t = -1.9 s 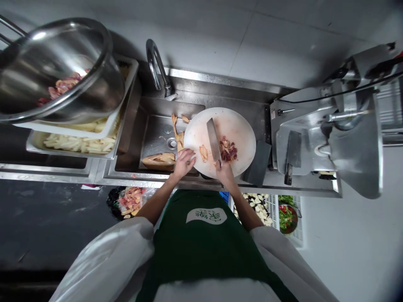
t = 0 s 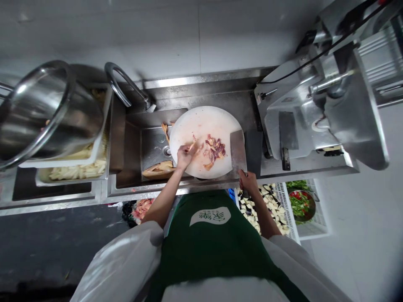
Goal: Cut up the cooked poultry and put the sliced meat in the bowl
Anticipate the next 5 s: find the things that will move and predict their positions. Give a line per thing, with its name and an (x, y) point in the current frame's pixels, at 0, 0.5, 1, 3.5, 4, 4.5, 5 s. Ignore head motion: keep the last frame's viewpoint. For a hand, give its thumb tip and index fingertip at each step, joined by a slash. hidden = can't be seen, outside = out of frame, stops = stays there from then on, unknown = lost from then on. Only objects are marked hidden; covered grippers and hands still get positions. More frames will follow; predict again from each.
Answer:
steel cleaver: (239, 154) (191, 142) (212, 142) (207, 154) (208, 154) (212, 152) (228, 134)
small strip of poultry: (192, 144) (183, 158) (192, 156) hidden hidden hidden hidden
half poultry carcass with leg: (159, 170) (159, 170) (159, 170) (158, 168) (150, 168) (136, 167) (129, 156)
left hand: (194, 147)/(192, 149) (184, 156)/(182, 161) (201, 167)/(195, 157) (156, 169)/(157, 165) unknown
right hand: (238, 170)/(242, 179) (200, 164)/(200, 166) (216, 160)/(217, 165) (211, 172)/(215, 178) (212, 171)/(215, 177) (217, 168)/(218, 176) (235, 155)/(235, 154)

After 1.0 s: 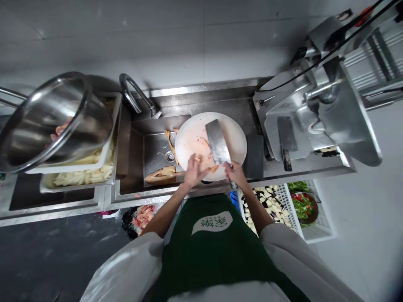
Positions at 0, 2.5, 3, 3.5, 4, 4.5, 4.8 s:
steel cleaver: (218, 144) (214, 156) (214, 156) (217, 155) (233, 136) (193, 149) (186, 150)
half poultry carcass with leg: (161, 174) (161, 174) (155, 172) (144, 170) (141, 159) (129, 174) (119, 178)
left hand: (207, 169)/(201, 160) (160, 174)/(160, 170) unknown
right hand: (222, 162)/(223, 167) (217, 174)/(221, 180) (218, 172)/(221, 179) (223, 170)/(224, 178) (240, 156)/(239, 155) (197, 169)/(195, 169) (195, 167)/(195, 165)

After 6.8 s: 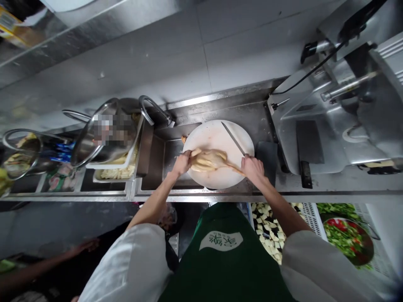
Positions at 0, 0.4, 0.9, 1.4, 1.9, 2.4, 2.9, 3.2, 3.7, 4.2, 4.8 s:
steel cleaver: (235, 140) (222, 137) stops
half poultry carcass with leg: (208, 159) (203, 165) (198, 167) (197, 167) (207, 164) (205, 165) (199, 162) (196, 163) (205, 159) (204, 167) (202, 166)
left hand: (192, 158)/(194, 153) (185, 165)/(185, 161) (185, 166)/(185, 163) (184, 163)/(185, 161) (186, 163)/(187, 160) (187, 158)/(187, 159) (187, 154)/(184, 157) (182, 158)/(182, 160) (192, 154)/(190, 151) (184, 167)/(184, 161) (184, 164)/(186, 160)
right hand: (243, 159)/(245, 158) (228, 152)/(228, 149) (197, 157)/(198, 158) (190, 157)/(192, 158) (187, 168)/(184, 164) (188, 165)/(185, 165) unknown

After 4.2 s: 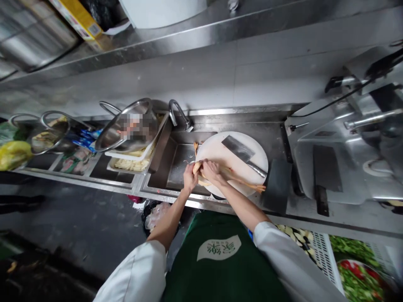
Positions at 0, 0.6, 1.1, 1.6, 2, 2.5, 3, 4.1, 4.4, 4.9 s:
half poultry carcass with leg: (216, 173) (214, 172) (211, 173) (215, 174) (212, 173) (213, 172) (212, 174) (214, 171) (215, 172) (229, 167)
left hand: (197, 169)/(197, 164) (198, 166)/(200, 163) (198, 166)/(200, 162) (200, 167)/(202, 163) (199, 165)/(201, 162) (200, 163)/(201, 162) (202, 164)/(202, 163) (200, 162)/(201, 161) (199, 160)/(199, 161) (213, 158)/(215, 150)
right hand: (202, 166)/(204, 164) (203, 164)/(206, 163) (219, 177)/(219, 180) (221, 184)/(218, 186) (207, 172)/(201, 165) (214, 175)/(206, 169) (220, 181)/(213, 180) (206, 177)/(201, 168) (229, 189)/(222, 182) (252, 168)/(249, 159)

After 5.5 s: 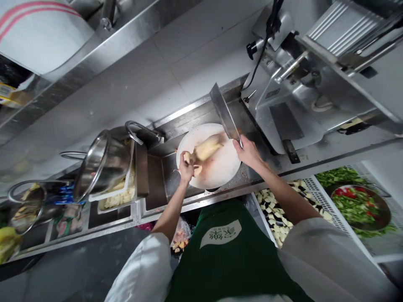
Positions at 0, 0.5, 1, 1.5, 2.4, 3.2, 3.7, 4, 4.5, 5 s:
steel cleaver: (225, 116) (221, 140) (195, 149) (191, 154) (192, 158) (182, 156) (184, 163) (182, 164) (184, 160) (179, 161)
half poultry carcass with leg: (207, 148) (213, 154) (218, 153) (210, 157) (208, 157) (207, 167) (206, 174) (206, 178) (209, 170) (210, 179)
left hand: (192, 158)/(189, 152) (202, 157)/(202, 152) (192, 160)/(190, 158) (189, 162)/(187, 160) (187, 163)/(186, 160) (189, 176)/(190, 174) unknown
right hand: (234, 141)/(233, 143) (226, 158)/(226, 162) (205, 168)/(203, 168) (201, 174)/(201, 172) (203, 172)/(204, 170) (192, 174)/(195, 170) (194, 179)/(198, 174) (194, 180)/(198, 176) (198, 173)/(202, 172) (189, 182)/(196, 180)

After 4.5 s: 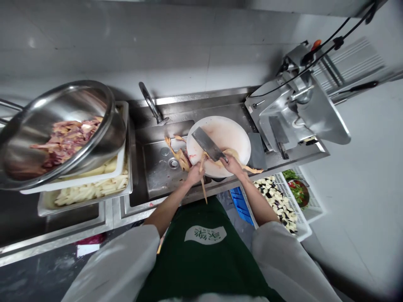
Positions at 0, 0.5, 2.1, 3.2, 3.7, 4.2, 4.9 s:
steel cleaver: (208, 145) (208, 144) (206, 156) (274, 170) (270, 163) (266, 156) (269, 153)
half poultry carcass with leg: (230, 158) (229, 167) (226, 166) (226, 166) (226, 166) (228, 168) (161, 179)
poultry wing: hidden hidden (199, 179) (216, 135) stops
left hand: (203, 171)/(203, 168) (205, 174)/(205, 170) (192, 172)/(191, 170) (195, 156)/(194, 157) (137, 226)/(133, 228) (231, 166)/(232, 161) (159, 181)/(160, 179)
right hand: (220, 160)/(220, 160) (214, 167)/(215, 167) (213, 172)/(214, 171) (270, 185)/(268, 194) unknown

